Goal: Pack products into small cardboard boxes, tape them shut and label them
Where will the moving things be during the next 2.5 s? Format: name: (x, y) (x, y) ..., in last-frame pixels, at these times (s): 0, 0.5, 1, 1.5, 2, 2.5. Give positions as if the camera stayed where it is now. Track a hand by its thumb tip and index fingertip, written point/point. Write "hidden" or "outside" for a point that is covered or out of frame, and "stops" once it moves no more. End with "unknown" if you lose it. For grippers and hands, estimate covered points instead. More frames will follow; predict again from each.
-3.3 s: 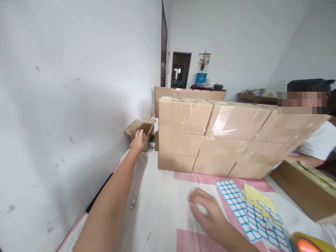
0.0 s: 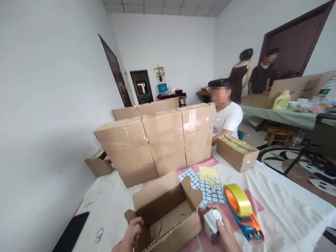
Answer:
green and white drink carton: (213, 224) (197, 224) (179, 223) (156, 223) (169, 228) (167, 221)

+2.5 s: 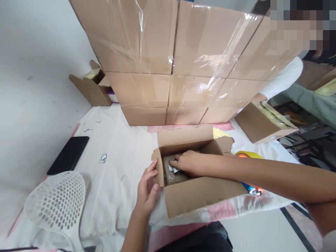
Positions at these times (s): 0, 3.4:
small cardboard box: (193, 170) (264, 159)
orange and blue tape dispenser with yellow roll: (249, 174) (254, 195)
left hand: (157, 184)/(157, 173) (246, 194)/(257, 175)
right hand: (184, 169)/(174, 165) (288, 204)/(249, 176)

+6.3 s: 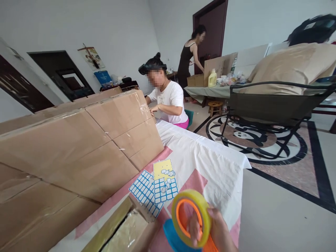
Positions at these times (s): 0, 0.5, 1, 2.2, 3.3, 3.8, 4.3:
small cardboard box: (122, 230) (122, 230) (122, 230) outside hidden hidden (91, 247)
strip of clear tape: hidden hidden hidden outside (92, 245) stops
small white label sticker: hidden hidden hidden hidden (166, 171) (160, 170) (158, 169)

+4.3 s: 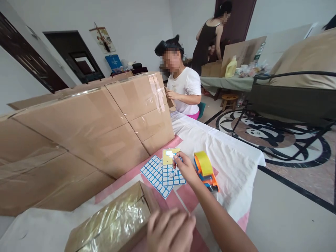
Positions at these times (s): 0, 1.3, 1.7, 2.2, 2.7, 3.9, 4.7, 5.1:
small white label sticker: (171, 155) (172, 171) (171, 172) (168, 173) (165, 172) (166, 174) (167, 174) (170, 175)
left hand: (178, 223)/(190, 219) (171, 173)/(174, 169) (168, 175)/(173, 172) (165, 175)/(173, 177) (163, 175)/(170, 174) (164, 176)/(171, 179) (165, 176)/(172, 181) (169, 178)/(176, 184)
right hand: (174, 156)/(175, 161) (172, 170)/(173, 175) (171, 170)/(174, 175) (171, 173)/(173, 179) (172, 166)/(174, 171) (176, 164)/(173, 159) (175, 162)/(173, 164) (175, 164)/(173, 156)

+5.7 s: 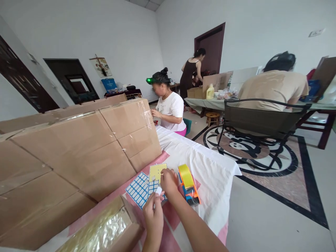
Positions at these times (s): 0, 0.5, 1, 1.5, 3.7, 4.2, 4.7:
small cardboard box: (102, 230) (102, 230) (102, 230) (96, 245) outside (184, 133) (177, 142)
strip of clear tape: (100, 231) (100, 231) (100, 231) (88, 248) outside (184, 127) (177, 135)
small white label sticker: (159, 190) (154, 201) (153, 211) (148, 200) hidden hidden hidden
left hand: (159, 193)/(163, 197) (153, 204)/(160, 213) (153, 211)/(159, 227) (71, 242)/(70, 229) unknown
right hand: (163, 175)/(160, 174) (166, 195)/(156, 193) (160, 209)/(153, 209) (149, 196)/(153, 209) outside/(132, 231) (201, 155)/(200, 143) (187, 160)/(185, 148)

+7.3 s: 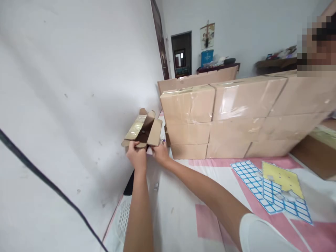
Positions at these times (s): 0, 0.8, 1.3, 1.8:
small cardboard box with old tape on flap: (143, 133) (216, 236) (221, 244) (205, 228)
purple and white product box: (151, 150) (291, 245) outside (264, 234)
left hand: (142, 147)/(140, 143) (164, 222)/(167, 220) (190, 206)/(193, 195) (189, 183)/(185, 179)
right hand: (153, 150)/(151, 150) outside/(272, 242) outside/(269, 228) (255, 248)/(228, 201)

